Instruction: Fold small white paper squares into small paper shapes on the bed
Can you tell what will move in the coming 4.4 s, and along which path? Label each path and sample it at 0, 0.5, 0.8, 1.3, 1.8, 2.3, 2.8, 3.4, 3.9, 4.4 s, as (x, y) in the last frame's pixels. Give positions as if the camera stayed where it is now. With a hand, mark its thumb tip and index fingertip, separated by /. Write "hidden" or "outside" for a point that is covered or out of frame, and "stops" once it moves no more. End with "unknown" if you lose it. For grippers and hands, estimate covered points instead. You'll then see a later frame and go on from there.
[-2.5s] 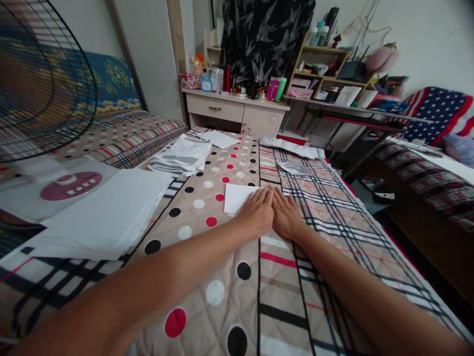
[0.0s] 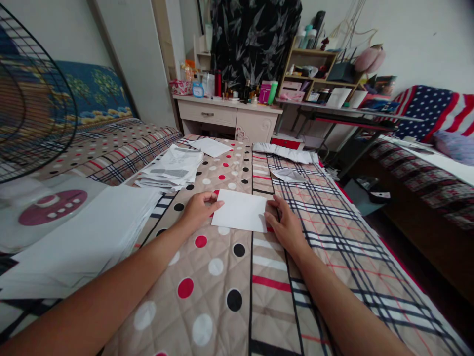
folded white paper sheet: (241, 211) (246, 218) (250, 197) (249, 196) (249, 196) (246, 196) (247, 199) (250, 197) stops
left hand: (224, 203)/(221, 201) (239, 193)/(238, 197) (229, 173)/(238, 177) (240, 193)/(240, 194) (240, 193)/(241, 193) (235, 188)/(238, 181) (236, 197)/(238, 191) (231, 196)/(236, 197) (236, 198)/(234, 202) (234, 202)/(230, 204)
right hand: (267, 213)/(272, 196) (249, 205)/(249, 201) (257, 195)/(258, 190) (257, 193)/(257, 189) (257, 194)/(257, 188) (263, 202)/(253, 201) (248, 219)/(244, 215) (249, 212)/(250, 217) (253, 206)/(254, 205) (252, 203)/(258, 210)

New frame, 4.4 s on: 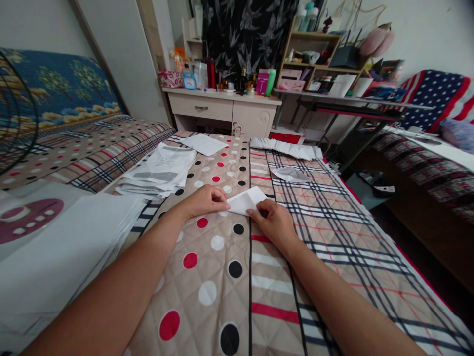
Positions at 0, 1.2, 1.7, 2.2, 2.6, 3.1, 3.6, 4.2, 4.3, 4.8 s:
folded white paper sheet: (247, 201) (252, 202) (251, 203) (251, 202) (251, 203) (245, 199) (252, 199) (255, 200) (255, 201) (256, 195)
left hand: (230, 209)/(225, 211) (227, 213)/(226, 212) (227, 214)/(225, 211) (231, 208)/(224, 211) (231, 209)/(224, 211) (231, 201)/(230, 207) (228, 204)/(236, 201) (239, 210)/(243, 209) (242, 209)/(244, 208) (244, 203)/(239, 205)
right hand: (250, 210)/(258, 217) (274, 204)/(273, 201) (269, 203)/(269, 205) (269, 203)/(269, 205) (269, 203)/(269, 206) (254, 214)/(247, 212) (274, 216)/(261, 214) (272, 225)/(265, 220) (273, 221)/(266, 219) (269, 217)/(270, 219)

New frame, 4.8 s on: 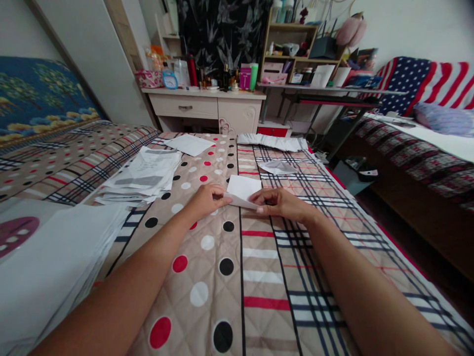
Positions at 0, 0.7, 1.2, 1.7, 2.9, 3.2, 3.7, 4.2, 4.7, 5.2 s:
left hand: (232, 200)/(228, 203) (237, 194)/(236, 194) (241, 199)/(239, 196) (240, 199)/(238, 196) (238, 194)/(233, 198) (237, 192)/(232, 199) (239, 198)/(230, 200) (238, 196)/(231, 200) (239, 197)/(232, 202) (241, 201)/(232, 200)
right hand: (257, 211)/(258, 214) (259, 216)/(257, 210) (259, 217)/(258, 206) (259, 216)/(259, 205) (243, 212)/(253, 213) (244, 211)/(249, 214) (251, 226)/(254, 216) (254, 220)/(255, 218) (244, 211)/(249, 213) (248, 216)/(250, 220)

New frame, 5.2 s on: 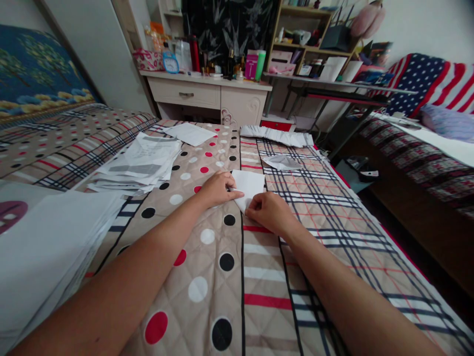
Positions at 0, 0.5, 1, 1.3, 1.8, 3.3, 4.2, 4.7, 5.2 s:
folded white paper sheet: (247, 187) (247, 187) (249, 192) (249, 192) (247, 189) (246, 187) (247, 180) (239, 207) (244, 205)
left hand: (243, 195)/(234, 193) (243, 196)/(234, 194) (242, 196)/(233, 194) (243, 196)/(234, 194) (242, 196)/(233, 194) (239, 192)/(233, 191) (237, 188)/(235, 177) (234, 197)/(245, 183) (231, 201)/(231, 202)
right hand: (250, 211)/(252, 215) (251, 212)/(255, 208) (262, 212)/(267, 204) (262, 202)/(266, 204) (247, 205)/(256, 208) (242, 208)/(248, 199) (248, 199)/(255, 193) (252, 191)/(253, 193) (259, 194)/(258, 194)

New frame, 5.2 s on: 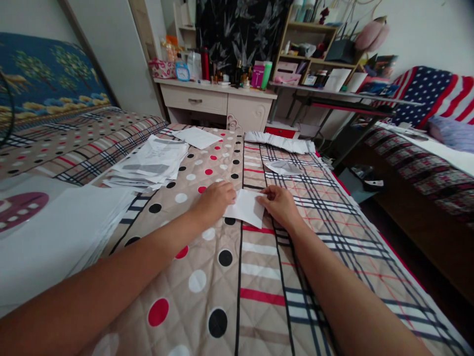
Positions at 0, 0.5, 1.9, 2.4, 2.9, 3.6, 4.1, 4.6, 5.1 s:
folded white paper sheet: (245, 207) (248, 209) (243, 188) (246, 187) (248, 189) (246, 184) (245, 187) (244, 186) (248, 187)
left hand: (233, 202)/(233, 203) (247, 229)/(245, 208) (245, 212)/(243, 208) (246, 207)/(241, 207) (247, 209)/(250, 192) (248, 192)/(243, 196) (243, 195)/(240, 184) (244, 195)/(246, 190) (247, 194)/(246, 189)
right hand: (259, 196)/(259, 197) (263, 200)/(257, 194) (251, 201)/(250, 200) (258, 190)/(258, 186) (266, 195)/(253, 191) (258, 191)/(258, 193) stops

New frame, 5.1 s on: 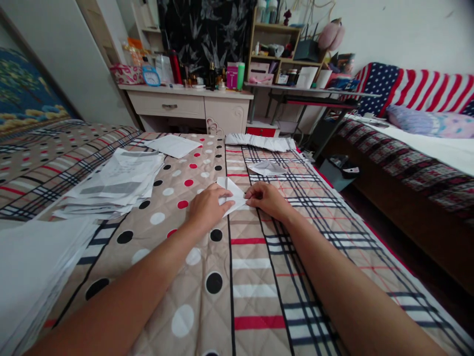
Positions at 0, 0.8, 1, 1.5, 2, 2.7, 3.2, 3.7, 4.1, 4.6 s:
folded white paper sheet: (233, 194) (233, 195) (233, 194) (232, 193) (231, 194) (231, 195) (234, 195) (238, 213) (232, 214) (231, 214)
left hand: (232, 202)/(231, 196) (230, 198)/(227, 200) (230, 198)/(227, 200) (230, 198)/(226, 200) (231, 204)/(223, 189) (232, 203)/(232, 192) (232, 204)/(233, 194) (233, 237)/(240, 230) (231, 236)/(236, 230) (230, 236)/(236, 229)
right hand: (247, 203)/(246, 200) (248, 201)/(248, 199) (246, 199)/(248, 200) (246, 200)/(247, 200) (247, 201)/(245, 194) (247, 199)/(243, 189) (243, 192)/(243, 196) (249, 225)/(258, 238) (243, 215)/(243, 214) (240, 213)/(241, 213)

